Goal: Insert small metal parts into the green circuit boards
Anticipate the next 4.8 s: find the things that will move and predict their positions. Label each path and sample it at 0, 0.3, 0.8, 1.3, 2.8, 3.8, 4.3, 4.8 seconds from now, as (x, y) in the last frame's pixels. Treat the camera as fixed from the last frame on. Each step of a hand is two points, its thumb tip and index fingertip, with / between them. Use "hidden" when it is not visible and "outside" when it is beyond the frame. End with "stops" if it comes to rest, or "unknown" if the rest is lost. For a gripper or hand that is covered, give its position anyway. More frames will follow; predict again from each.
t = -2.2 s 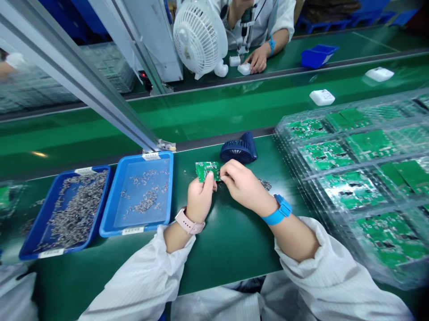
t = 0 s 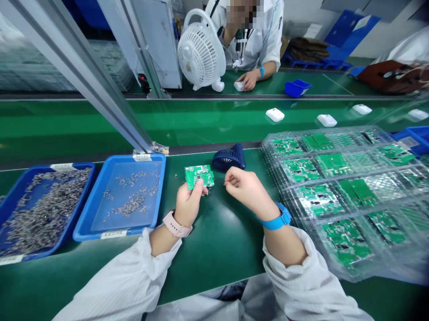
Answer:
right hand: (229, 185)/(226, 185) (220, 182)/(213, 184) (218, 176)/(218, 177) (211, 178)/(211, 176) (211, 180)/(210, 182) (213, 180)/(210, 181) stops

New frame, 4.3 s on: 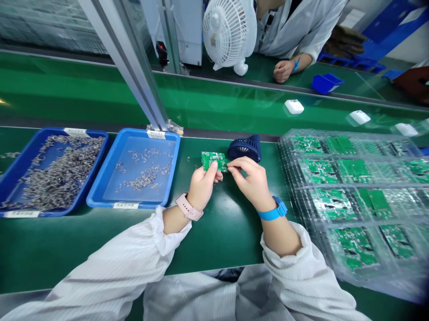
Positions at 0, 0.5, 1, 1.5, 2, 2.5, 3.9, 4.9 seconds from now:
green circuit board: (214, 161) (215, 161) (215, 162) (214, 162) (215, 161) (222, 171) (374, 202) (369, 203)
right hand: (231, 168)/(225, 168) (232, 169)/(227, 171) (233, 169)/(228, 170) (231, 170)/(227, 174) (229, 171)/(225, 174) (230, 174)/(229, 165) (369, 201)/(371, 193) (382, 203)/(385, 205)

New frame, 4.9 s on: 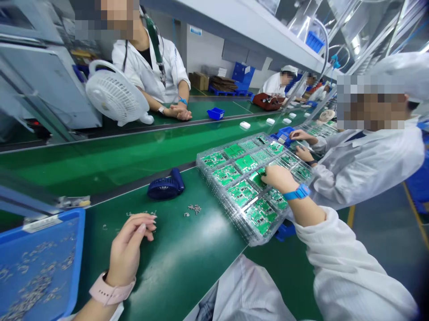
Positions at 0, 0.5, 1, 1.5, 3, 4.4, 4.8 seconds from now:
green circuit board: (266, 174) (273, 174) (137, 219) (133, 219) (129, 216) (148, 216) (150, 218)
left hand: (146, 223)/(152, 224) (137, 224)/(148, 220) (134, 221)/(141, 222) (125, 219)/(134, 224) (124, 219)/(130, 227) (154, 222)/(154, 220) (156, 223)/(156, 229)
right hand: (265, 177)/(268, 176) (279, 178)/(275, 171) (151, 210)/(140, 206) (155, 230)/(152, 230) (156, 215)/(152, 215) (166, 205)/(165, 189) (167, 206)/(163, 195)

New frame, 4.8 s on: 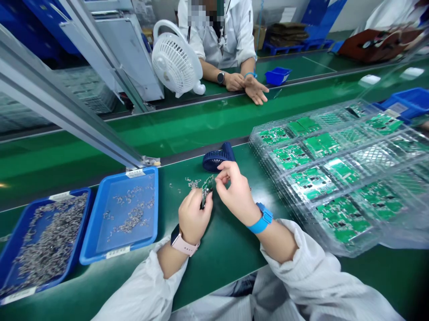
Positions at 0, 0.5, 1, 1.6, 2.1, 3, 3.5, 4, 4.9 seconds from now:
left hand: (209, 194)/(209, 199) (210, 195)/(211, 198) (205, 191)/(205, 193) (204, 192)/(204, 194) (206, 193)/(207, 195) (204, 191)/(205, 193) (203, 190)/(205, 188) (205, 191)/(207, 189) (210, 194)/(212, 196)
right hand: (221, 180)/(217, 169) (219, 181)/(212, 173) (214, 179)/(212, 168) (214, 178)/(211, 181) (215, 180)/(219, 190) (215, 181)/(220, 188) (240, 192)/(237, 190) (232, 181)/(229, 180) (222, 180)/(220, 181)

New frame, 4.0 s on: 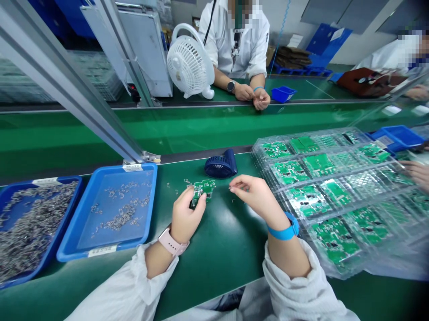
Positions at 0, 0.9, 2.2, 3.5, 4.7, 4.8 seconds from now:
green circuit board: (203, 189) (209, 193) (216, 202) (215, 209) hidden hidden
left hand: (205, 195)/(207, 193) (210, 199)/(212, 201) (216, 206)/(219, 205) (218, 214)/(219, 208) (217, 212)/(224, 202) (216, 211)/(223, 202)
right hand: (233, 188)/(230, 187) (224, 187)/(222, 187) (221, 194)/(227, 191) (221, 206)/(222, 200) (338, 187)/(342, 190) (339, 189)/(345, 192)

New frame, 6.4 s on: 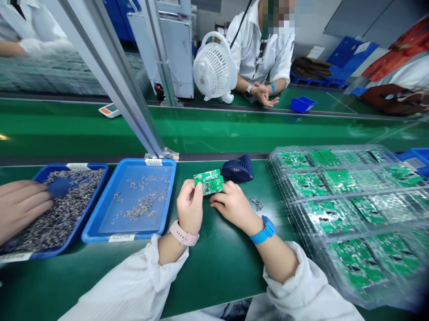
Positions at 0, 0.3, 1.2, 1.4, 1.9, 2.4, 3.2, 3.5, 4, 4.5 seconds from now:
green circuit board: (208, 182) (211, 184) (227, 199) (223, 195) (224, 194) (224, 195) (225, 197) (223, 193) (218, 193) (225, 202)
left hand: (200, 183)/(201, 195) (203, 185)/(203, 197) (227, 204)/(222, 217) (222, 201)/(222, 210) (223, 202)/(221, 210) (227, 203)/(222, 210) (229, 205)/(226, 210) (224, 199)/(221, 209) (218, 193)/(217, 206) (224, 199)/(218, 216)
right hand: (212, 204)/(211, 204) (227, 196)/(225, 197) (238, 189)/(237, 191) (238, 190)/(237, 193) (237, 191)/(236, 195) (237, 192)/(235, 195) (233, 192)/(231, 195) (240, 190)/(238, 189) (249, 207)/(245, 206) (245, 193)/(243, 191)

